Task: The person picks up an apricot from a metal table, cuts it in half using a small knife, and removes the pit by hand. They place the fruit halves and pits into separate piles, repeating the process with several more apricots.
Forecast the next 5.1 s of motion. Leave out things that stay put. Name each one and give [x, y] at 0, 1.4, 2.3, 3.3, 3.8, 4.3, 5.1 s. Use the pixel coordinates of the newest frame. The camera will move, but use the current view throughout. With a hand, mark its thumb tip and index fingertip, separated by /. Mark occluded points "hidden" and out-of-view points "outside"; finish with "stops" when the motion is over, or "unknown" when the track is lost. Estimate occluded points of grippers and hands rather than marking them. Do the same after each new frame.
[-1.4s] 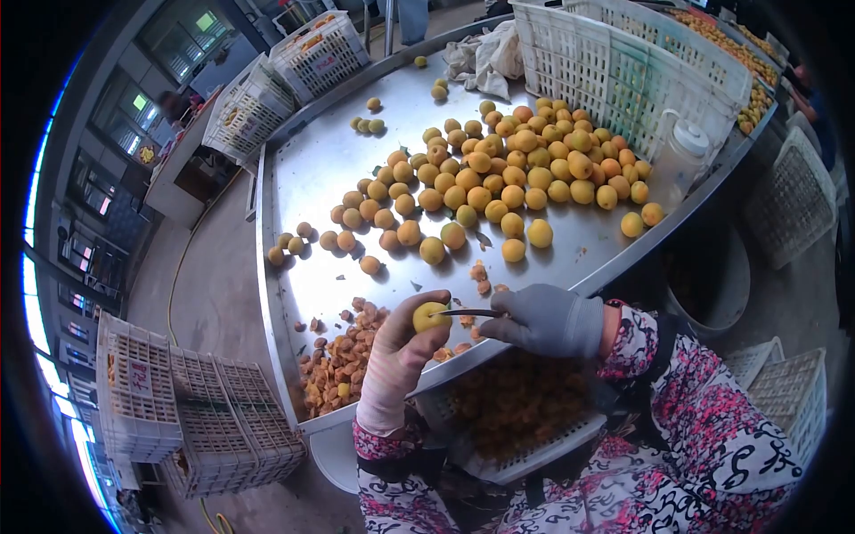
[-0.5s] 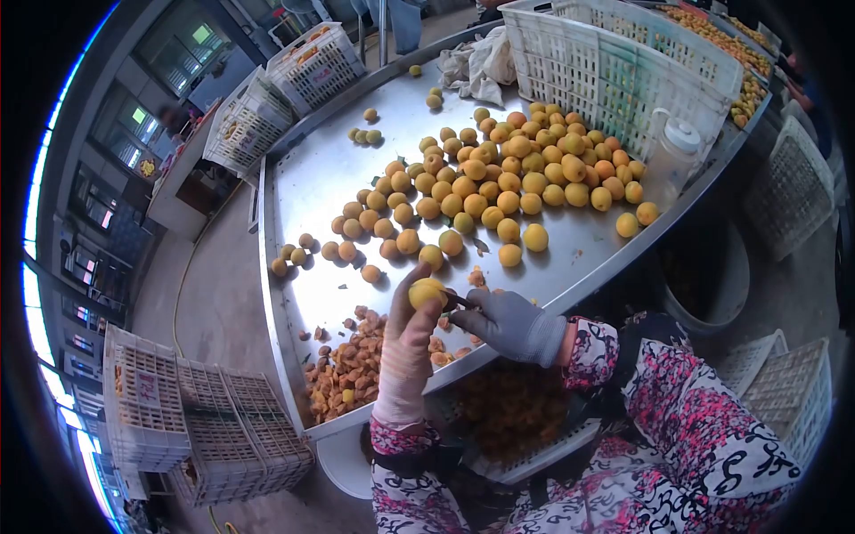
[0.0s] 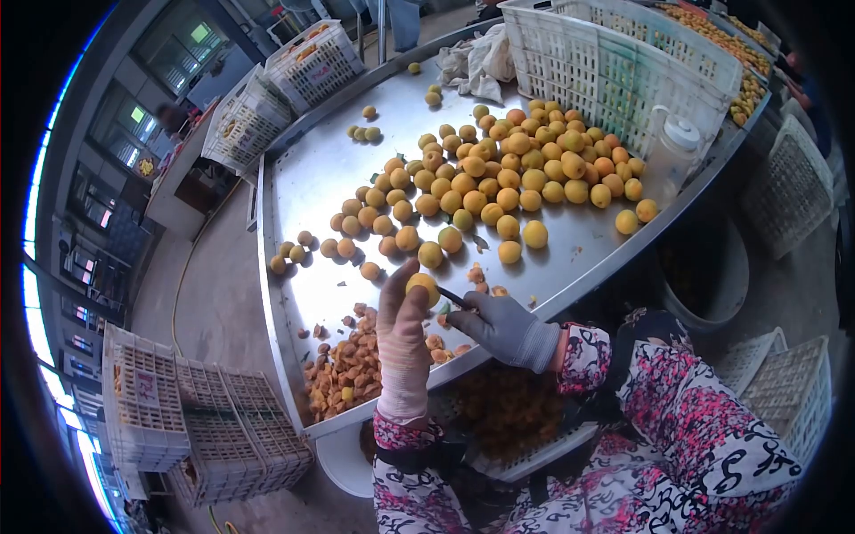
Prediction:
yellow apricot: [422, 288] [431, 296] [357, 305] [443, 306] [457, 315] [456, 308] [446, 302]
small red-handled knife: [458, 300] [456, 310] [458, 307] [456, 280] [469, 282] [470, 276] [465, 267]
left hand: [415, 290]/[416, 265] [408, 292]/[430, 285] [355, 305]/[373, 289] [439, 303]/[436, 285] [443, 301]/[443, 295] [463, 310]/[452, 294] [450, 301]/[442, 285]
right hand: [448, 321]/[463, 321] [441, 324]/[445, 337] [456, 331]/[464, 328] [440, 288]/[444, 310] [469, 297]/[453, 307] [466, 292]/[453, 296] [453, 286]/[443, 291]

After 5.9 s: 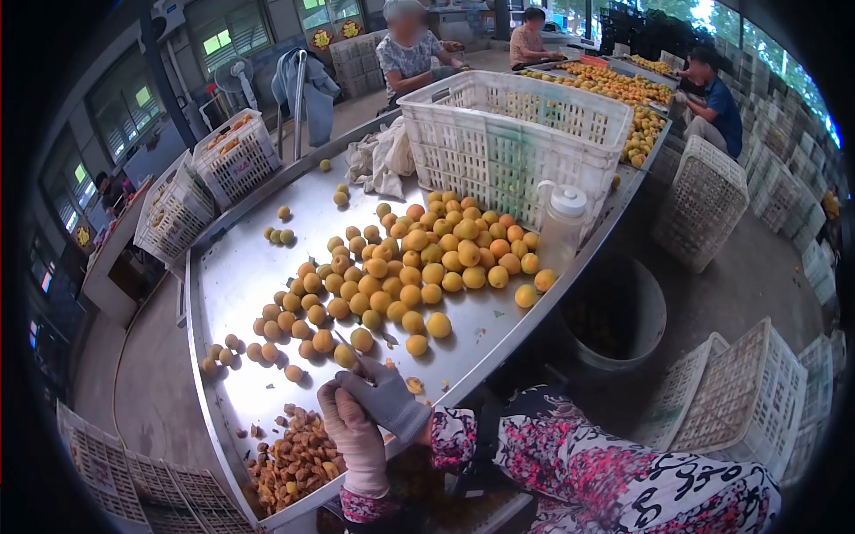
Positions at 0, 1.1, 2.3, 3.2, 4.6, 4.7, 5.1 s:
small red-handled knife: [361, 364] [358, 365] [354, 398] stops
left hand: [341, 392]/[346, 382] [311, 396]/[337, 393] [296, 398]/[318, 392] [311, 398]/[327, 389] [320, 397]/[336, 397] [321, 397]/[337, 398] [317, 390]/[349, 400]
right hand: [340, 375]/[347, 381] [347, 385]/[362, 376] [355, 409]/[364, 410] [359, 411]/[361, 408] [364, 417]/[360, 411] [366, 415]/[364, 409] [370, 414]/[373, 404]

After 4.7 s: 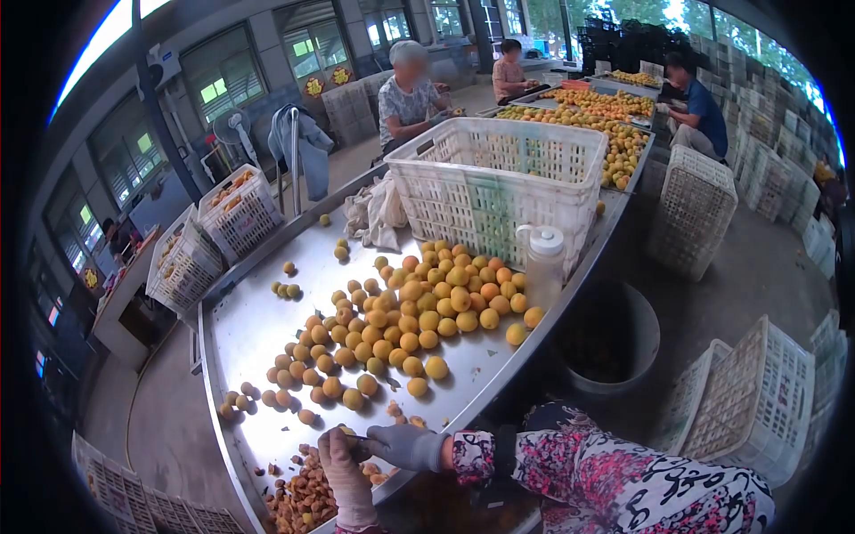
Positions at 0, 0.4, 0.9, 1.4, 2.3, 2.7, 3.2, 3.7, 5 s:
yellow apricot: [345, 435] [353, 438] [352, 438] [364, 438] stops
small red-handled knife: [362, 438] [363, 437] [364, 435] [371, 400] [374, 402] [368, 406] [366, 406] [363, 407] [369, 412]
left hand: [330, 434]/[345, 435] [328, 428]/[356, 436] [332, 432]/[358, 432] [355, 436]/[360, 432] [364, 431]/[354, 418] [351, 428]/[353, 413] [373, 435]/[362, 423] [370, 431]/[358, 421] [359, 435]/[354, 419]
right hand: [372, 449]/[371, 444] [375, 448]/[378, 439] [365, 444]/[366, 449] [361, 409]/[369, 419] [361, 411]/[356, 413] [356, 412]/[362, 408] [351, 424]/[359, 424] [360, 419]/[358, 423] [353, 416]/[356, 422]

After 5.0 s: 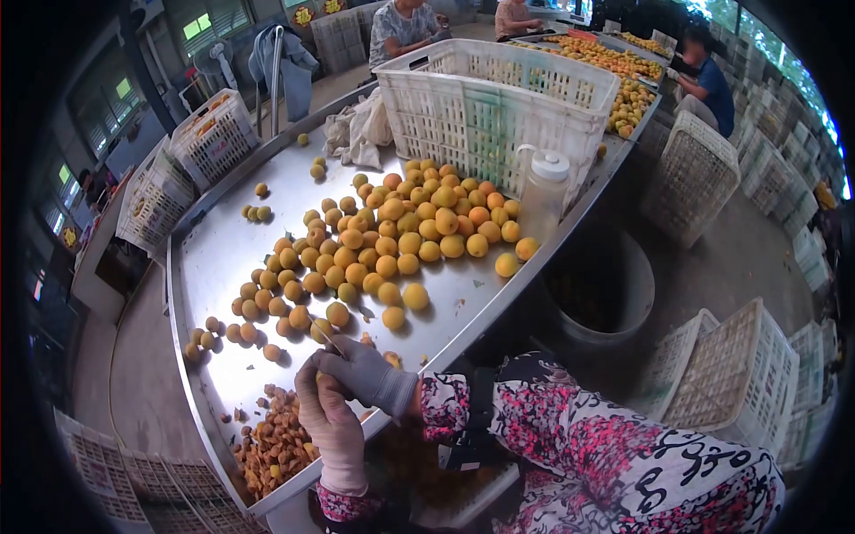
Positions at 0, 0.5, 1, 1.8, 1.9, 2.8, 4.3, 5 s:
yellow apricot: [325, 379] [341, 400] [360, 422] hidden hidden hidden hidden [334, 384]
small red-handled knife: [335, 350] [325, 340] [361, 371] [432, 508] [422, 506] [334, 395] [310, 359] hidden
left hand: [323, 379]/[318, 359] [303, 357]/[313, 342] [362, 421]/[355, 407] [434, 533]/[429, 503] outside/[422, 518] [334, 449]/[330, 418] [325, 366]/[331, 357] [313, 374]/[330, 362]
right hand: [316, 355]/[321, 362] [313, 346]/[328, 347] [342, 394]/[354, 401] [428, 525]/[442, 499] [418, 527]/[430, 504] [318, 432]/[342, 415] [314, 367]/[324, 352] [318, 356]/[323, 348]

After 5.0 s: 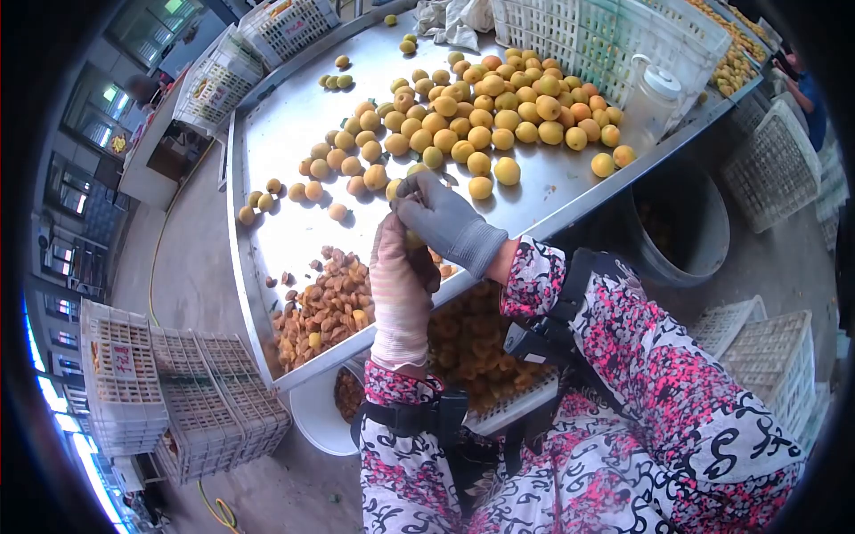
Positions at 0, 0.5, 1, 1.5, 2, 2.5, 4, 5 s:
yellow apricot: [413, 238] [399, 235] [385, 232] [381, 249] [398, 249] [463, 261] [451, 248] [444, 258]
small red-handled knife: hidden hidden [426, 188] [437, 257] [472, 190] [487, 159] [507, 136] [485, 153]
left hand: [394, 219]/[415, 211] [394, 213]/[398, 196] [356, 216]/[393, 202] [355, 239]/[395, 224] [375, 236]/[408, 229] [443, 244]/[464, 242] [424, 239]/[448, 224] [423, 232]/[437, 230]
right hand: [400, 205]/[406, 199] [390, 198]/[400, 193] [402, 200]/[391, 193] [428, 279]/[427, 262] [443, 169]/[432, 186] [470, 119]/[449, 135] [458, 125]/[458, 147] [438, 146]/[426, 160]

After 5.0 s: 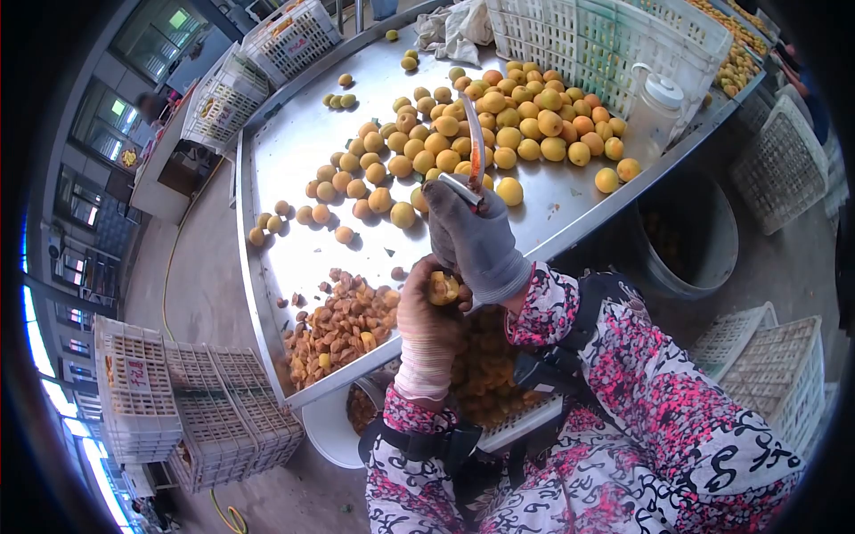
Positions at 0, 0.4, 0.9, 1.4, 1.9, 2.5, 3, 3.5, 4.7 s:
yellow apricot: [444, 287] [441, 294] [429, 294] [432, 302] [428, 297] [426, 285] [409, 284] [401, 281] hidden
small red-handled knife: [474, 191] [487, 175] [485, 169] [481, 176] [485, 174] [431, 188] [498, 150] [410, 275] [406, 262]
left hand: [422, 262]/[436, 259] [422, 262]/[433, 261] [406, 267]/[435, 263] [415, 268]/[437, 278] [405, 262]/[440, 262] [397, 249]/[422, 247] [387, 253]/[415, 252] [375, 262]/[404, 251] [388, 273]/[407, 261]
right hand: [427, 187]/[417, 200] [457, 159]/[472, 205] [456, 155]/[470, 202] [449, 161]/[466, 210] [463, 157]/[473, 204] [376, 201]/[375, 217] [464, 148]/[475, 177] [405, 295]/[409, 275] [408, 290]/[404, 268]

